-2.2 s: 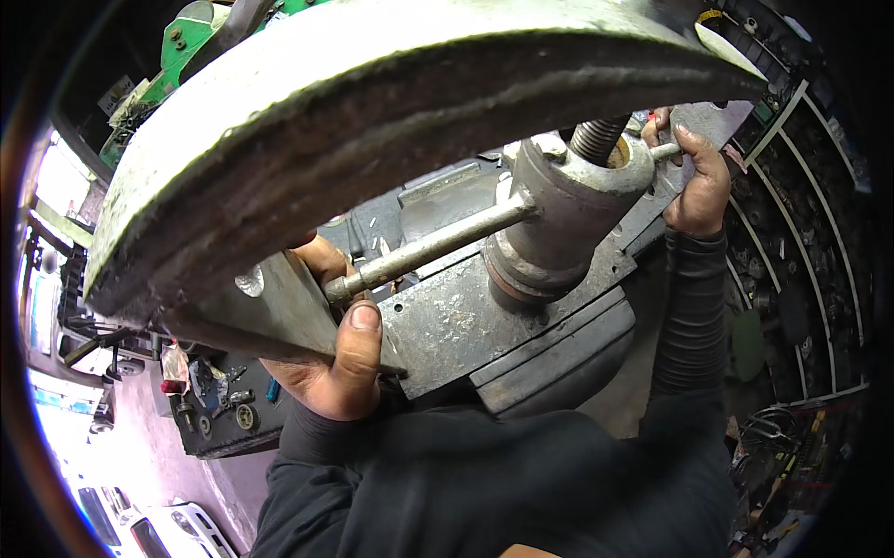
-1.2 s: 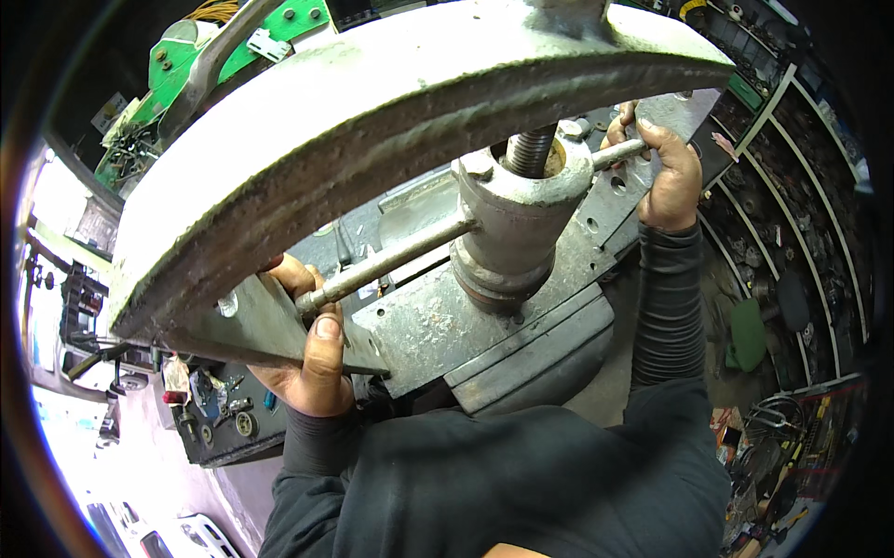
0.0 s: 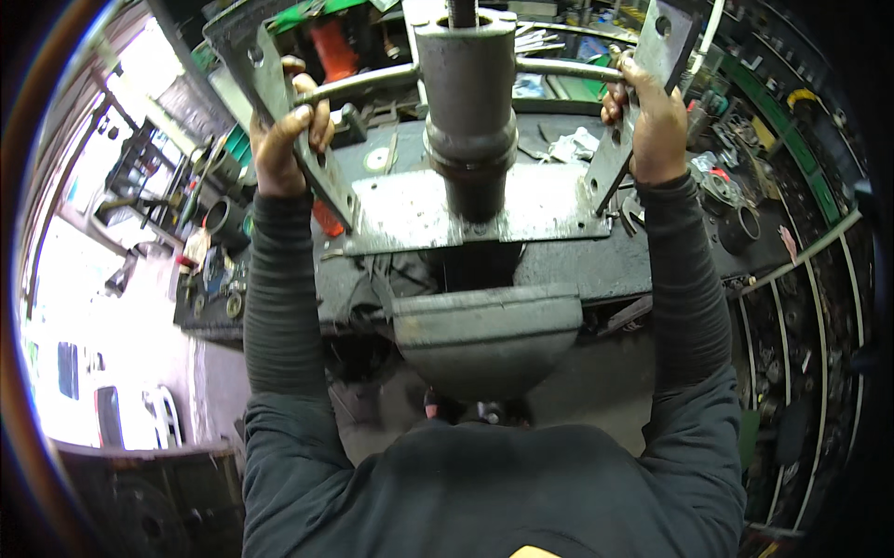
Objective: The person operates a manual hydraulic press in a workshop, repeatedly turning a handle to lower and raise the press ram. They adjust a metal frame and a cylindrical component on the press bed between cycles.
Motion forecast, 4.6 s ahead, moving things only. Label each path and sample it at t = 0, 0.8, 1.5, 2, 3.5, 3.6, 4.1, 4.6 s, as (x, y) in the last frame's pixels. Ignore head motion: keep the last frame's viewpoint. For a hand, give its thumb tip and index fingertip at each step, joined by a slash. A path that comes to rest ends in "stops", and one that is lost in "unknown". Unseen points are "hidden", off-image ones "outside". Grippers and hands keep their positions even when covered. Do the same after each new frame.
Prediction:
steel screw press frame with cylinder: (469, 105) (456, 108) (446, 96) (452, 87) (445, 92) (443, 86) (448, 93) (449, 84)
steel vise handle bar: (485, 412) (485, 412) (485, 412) (466, 414) (646, 516) (613, 507) (496, 432) (505, 413)
left hand: (301, 113)/(303, 61) (274, 105)/(302, 102) (437, 443)/(449, 441) (421, 406)/(430, 405) (533, 448)/(480, 431) (537, 447)/(487, 426) (503, 415)/(475, 421) (441, 425)/(365, 413)
right hand: (629, 63)/(615, 73) (612, 87)/(591, 57) (601, 66)/(577, 47) (614, 67)/(584, 43) (601, 67)/(577, 47) stops

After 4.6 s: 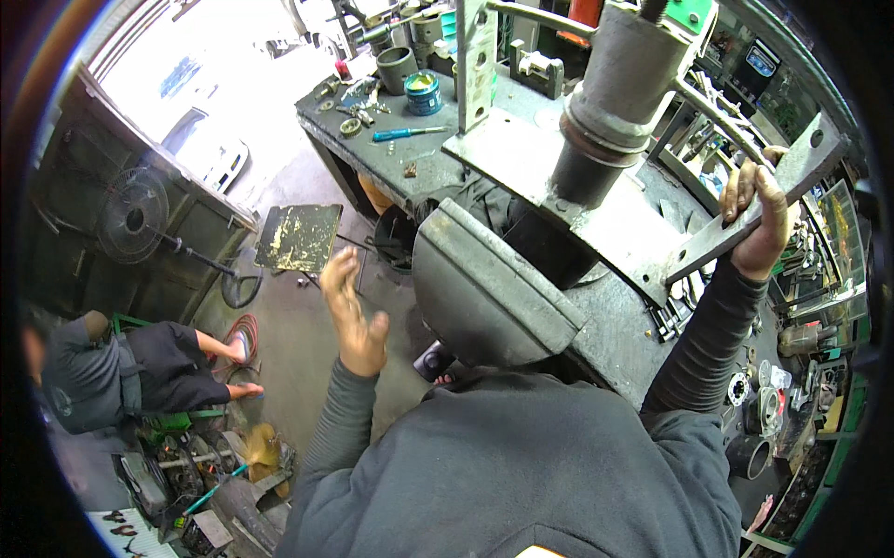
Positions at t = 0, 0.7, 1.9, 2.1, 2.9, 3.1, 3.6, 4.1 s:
steel screw press frame with cylinder: (624, 84) (602, 87) (578, 128) (575, 129) (583, 128) (584, 135) stops
left hand: (383, 315)/(348, 257) (465, 13)/(475, 33) (440, 35)/(449, 43) (438, 37)/(448, 42) (453, 39)/(458, 45) (452, 45)/(459, 52) (455, 53)/(461, 58) (456, 52)/(460, 54)
right hand: (762, 170)/(756, 145) (741, 185)/(747, 169) (709, 260)/(741, 187) (707, 265)/(739, 193) (729, 259)/(742, 231) (735, 295)/(738, 245) (725, 291)/(724, 255) (723, 299)/(725, 258)

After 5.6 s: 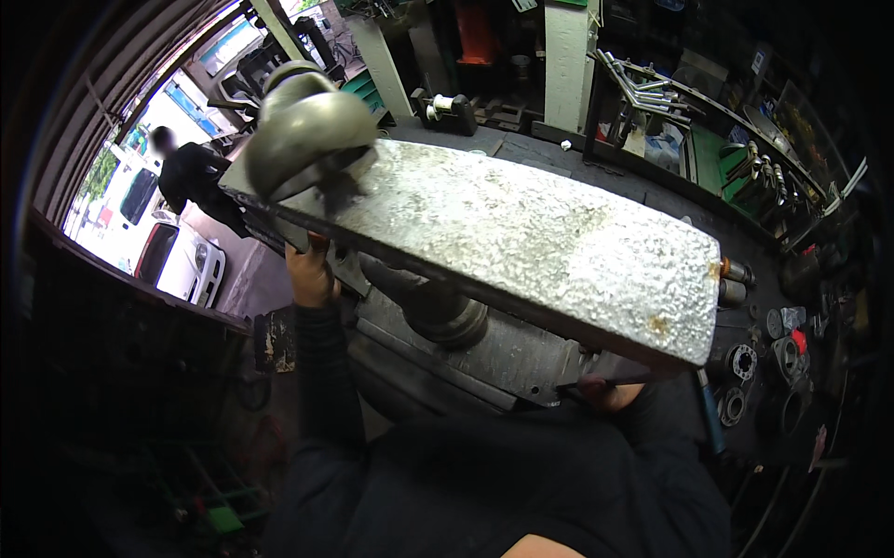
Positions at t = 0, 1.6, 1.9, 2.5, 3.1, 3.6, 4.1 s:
steel screw press frame with cylinder: (433, 272) (418, 230) (412, 261) (428, 250) (419, 233) (418, 228) (485, 173)
left hand: (309, 227)/(316, 215) (265, 165)/(295, 158) (259, 200)/(278, 190) (275, 181)/(299, 165) (286, 177)/(312, 161) (293, 165)/(320, 157) (342, 137)/(351, 146)
right hand: (570, 372)/(590, 278) (597, 421)/(654, 243) (581, 423)/(641, 266) (596, 379)/(630, 227) (622, 338)/(638, 215) (618, 263)/(636, 236) (562, 211)/(737, 168)

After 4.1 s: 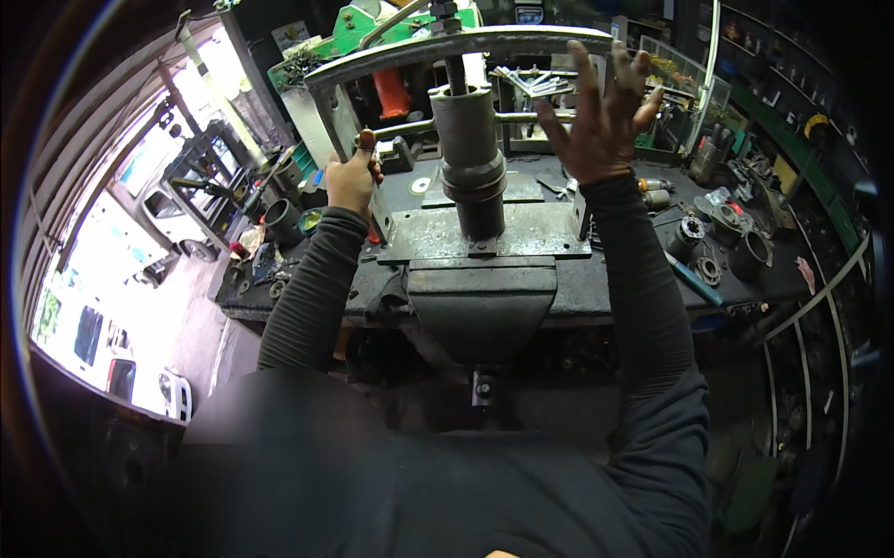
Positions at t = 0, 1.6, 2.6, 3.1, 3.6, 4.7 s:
steel screw press frame with cylinder: (468, 139) (474, 155) (462, 165) (464, 156) (458, 148) (456, 146)
steel vise handle bar: (482, 389) (482, 389) (506, 409) (475, 405) stops
left hand: (367, 132)/(366, 146) (381, 133)/(379, 137) (478, 408)/(508, 409) (441, 400)/(444, 401) (432, 396)/(430, 399) (428, 396)/(435, 399)
right hand: (534, 100)/(581, 46) (396, 70)/(421, 13) (378, 73)/(396, 45) (391, 61)/(410, 21) (392, 75)/(413, 21) (408, 68)/(432, 11)

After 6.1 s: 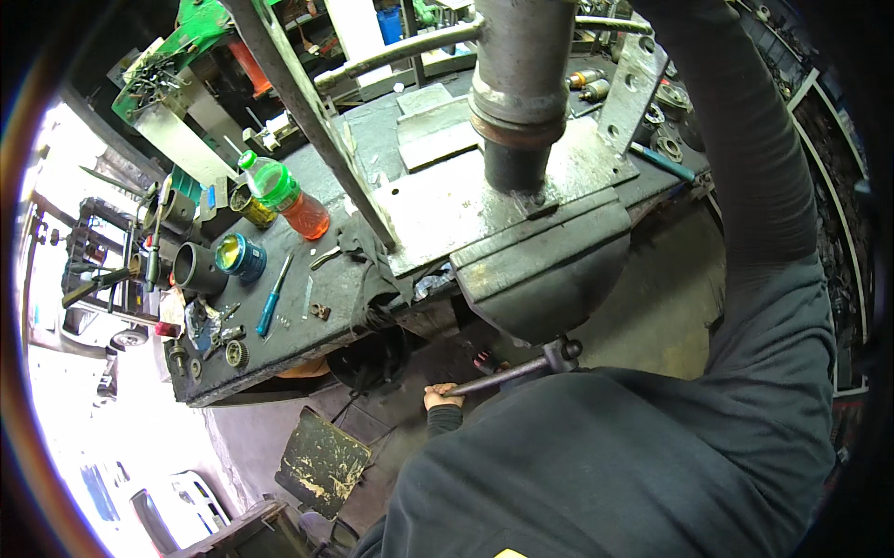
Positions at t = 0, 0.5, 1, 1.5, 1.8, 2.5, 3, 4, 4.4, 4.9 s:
steel screw press frame with cylinder: (520, 70) (524, 73) (528, 70) (511, 59) (506, 43) (506, 61) (497, 64) (493, 71) (486, 69) (505, 56)
steel vise handle bar: (500, 377) (485, 381) (461, 393) (479, 386) (494, 380) stops
left hand: (425, 387)/(430, 388) (401, 391)/(402, 398) (366, 411)/(367, 417) (392, 387)/(399, 393) (367, 332)/(352, 318) (326, 121)/(305, 81) (311, 131)/(296, 83) (241, 94)/(261, 121) (253, 108)/(273, 119) (247, 113)/(276, 106)
right hand: outside outside outside outside outside (697, 14)/outside (638, 13)/(606, 28) (643, 38)/outside (639, 34)/(587, 2) (664, 16)/outside

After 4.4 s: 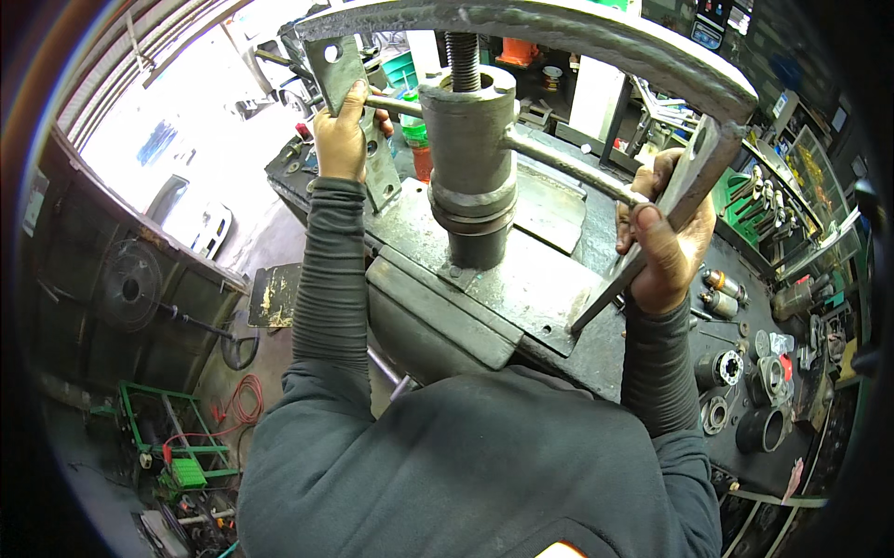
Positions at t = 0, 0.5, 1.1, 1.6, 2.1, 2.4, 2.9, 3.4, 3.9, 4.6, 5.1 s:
steel screw press frame with cylinder: (471, 151) (481, 153) (479, 155) (469, 164) (478, 144) (473, 154) (470, 143) (519, 137) (512, 153) (496, 153) (504, 154)
left hand: (358, 82)/(376, 94) (344, 86)/(380, 88) (367, 73)/(368, 59) (361, 80)/(365, 63) (362, 70)/(367, 65) (363, 68)/(367, 59) (356, 61)/(369, 54) (397, 53)/(404, 55) (400, 71)/(404, 66) (421, 118)/(422, 77) (350, 96)/(377, 60)
right hand: (636, 208)/(650, 154) (669, 198)/(673, 139) (663, 146)/(676, 128) (656, 167)/(671, 117) (669, 153)/(675, 129) (668, 153)/(670, 118) (667, 147)/(679, 112) (715, 145)/(694, 131) (665, 182)/(675, 170) (662, 234)/(688, 209) (499, 544)/(513, 534)

